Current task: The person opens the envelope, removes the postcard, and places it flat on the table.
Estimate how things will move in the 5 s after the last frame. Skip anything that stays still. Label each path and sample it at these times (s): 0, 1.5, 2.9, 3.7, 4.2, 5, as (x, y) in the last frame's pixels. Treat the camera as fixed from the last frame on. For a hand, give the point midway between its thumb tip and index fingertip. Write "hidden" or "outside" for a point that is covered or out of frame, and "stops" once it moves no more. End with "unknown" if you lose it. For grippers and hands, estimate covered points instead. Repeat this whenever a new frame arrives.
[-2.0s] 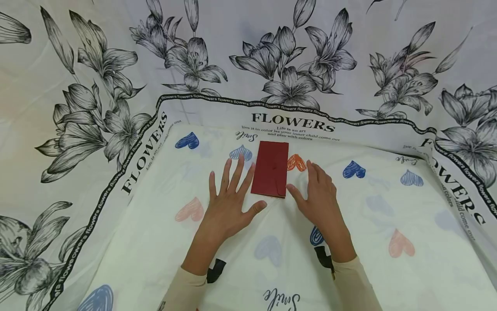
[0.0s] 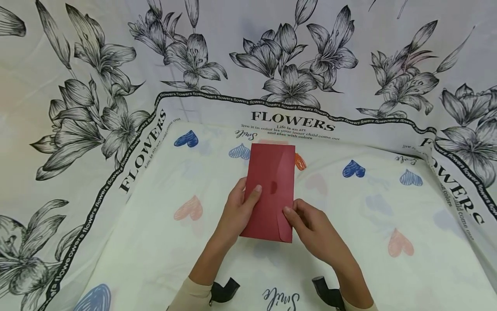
dark red envelope: (269, 192) (273, 193) (279, 200) (268, 198) (255, 192) (243, 191)
green postcard with four large characters: hidden hidden hidden (300, 207) (311, 202) (329, 192)
left hand: (257, 184) (257, 189) (266, 198) (255, 198) (239, 191) (227, 189)
right hand: (280, 217) (311, 202) (293, 211) (314, 201) (328, 196) (347, 185)

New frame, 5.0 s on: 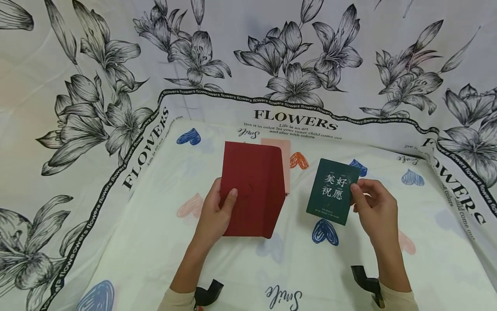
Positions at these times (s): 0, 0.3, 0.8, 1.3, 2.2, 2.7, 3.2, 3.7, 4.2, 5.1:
dark red envelope: (248, 189) (249, 190) (249, 192) (250, 193) (254, 196) (261, 198) (266, 201) (271, 204) (272, 206) (262, 209)
green postcard with four large characters: (333, 191) (325, 188) (321, 184) stops
left hand: (231, 186) (233, 187) (233, 189) (234, 189) (237, 192) (245, 193) (253, 197) (261, 202) (261, 199) (252, 204)
right hand: (350, 184) (341, 180) (333, 176) (329, 174) (330, 173) (290, 194) (284, 203) (288, 207) (290, 210) (276, 215)

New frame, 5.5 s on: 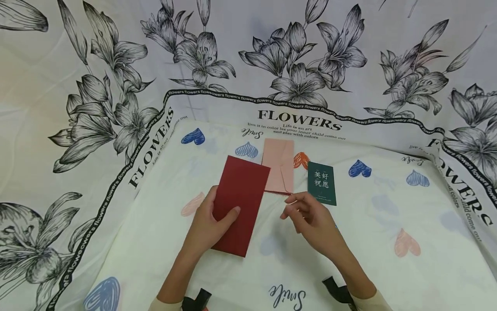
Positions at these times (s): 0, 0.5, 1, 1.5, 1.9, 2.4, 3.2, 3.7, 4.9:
dark red envelope: (239, 204) (215, 205) (214, 206) (212, 210) stops
pink envelope: (278, 166) (278, 166) (278, 166) (278, 166) (277, 167) (279, 168) (280, 167) (273, 194) (269, 210)
left hand: (229, 199) (204, 198) (198, 200) (198, 201) (207, 201) (217, 207) (230, 201) (250, 197) (254, 198)
right hand: (282, 206) (291, 201) (290, 201) (289, 194) (289, 174) (289, 174) (291, 182) (284, 212) (277, 223)

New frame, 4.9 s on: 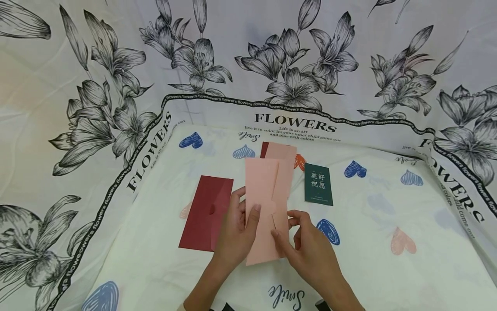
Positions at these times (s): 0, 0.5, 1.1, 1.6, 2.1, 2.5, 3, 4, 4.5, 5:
pink envelope: (266, 209) (266, 209) (262, 206) (263, 207) (273, 209) (272, 209) (269, 210) (262, 208) (256, 206) (253, 207)
green postcard with four lines of text: hidden (285, 213) (283, 211) (287, 216) (296, 217) (299, 220) (297, 222) (305, 216) (329, 210) (359, 203)
left hand: (252, 198) (250, 196) (245, 195) (246, 196) (258, 201) (259, 203) (256, 203) (249, 201) (239, 197) (237, 198)
right hand: (274, 223) (283, 221) (303, 211) (298, 215) (291, 218) (296, 218) (303, 215) (325, 209) (350, 202) (382, 198)

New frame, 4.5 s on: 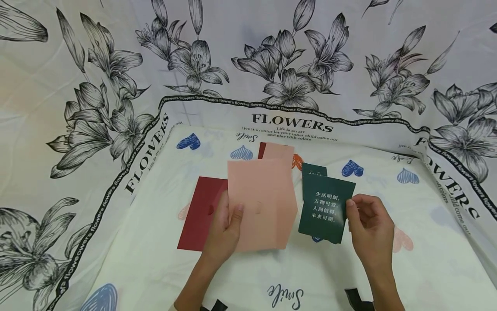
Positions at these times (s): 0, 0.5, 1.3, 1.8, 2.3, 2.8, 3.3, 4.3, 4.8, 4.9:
pink envelope: (253, 206) (251, 207) (252, 212) (253, 216) (254, 216) (252, 217) (251, 219) (253, 217) (262, 222) (262, 222)
green postcard with four lines of text: (325, 208) (356, 201) (358, 192) (354, 189) (351, 187) (350, 188) (348, 189) stops
left hand: (237, 197) (234, 198) (235, 200) (235, 200) (236, 198) (229, 192) (235, 195) (241, 196) (250, 201) (251, 201)
right hand: (347, 201) (378, 196) (376, 181) (366, 179) (363, 178) (361, 181) (360, 183) (304, 196) (274, 216) (274, 216)

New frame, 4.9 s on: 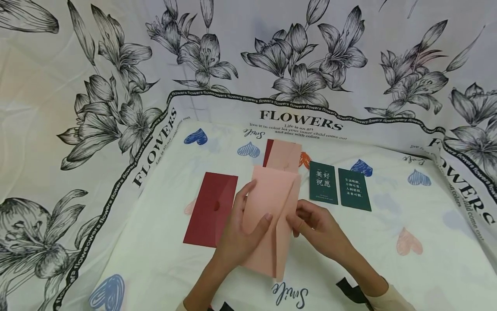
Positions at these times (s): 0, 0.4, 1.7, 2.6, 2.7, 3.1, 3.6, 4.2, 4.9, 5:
pink envelope: (269, 220) (269, 221) (211, 205) (211, 209) stops
pink envelope: (285, 157) (285, 157) (285, 157) (285, 157) (285, 157) (282, 170) (287, 168) (280, 195) (277, 226) (280, 227)
left hand: (258, 199) (258, 201) (203, 186) (201, 191) (202, 192) (203, 194) (205, 191) (246, 201) (254, 198) (257, 201)
right hand: (281, 215) (279, 216) (296, 198) (294, 184) (294, 181) (289, 176) (294, 174) (289, 197) (279, 228) (277, 227)

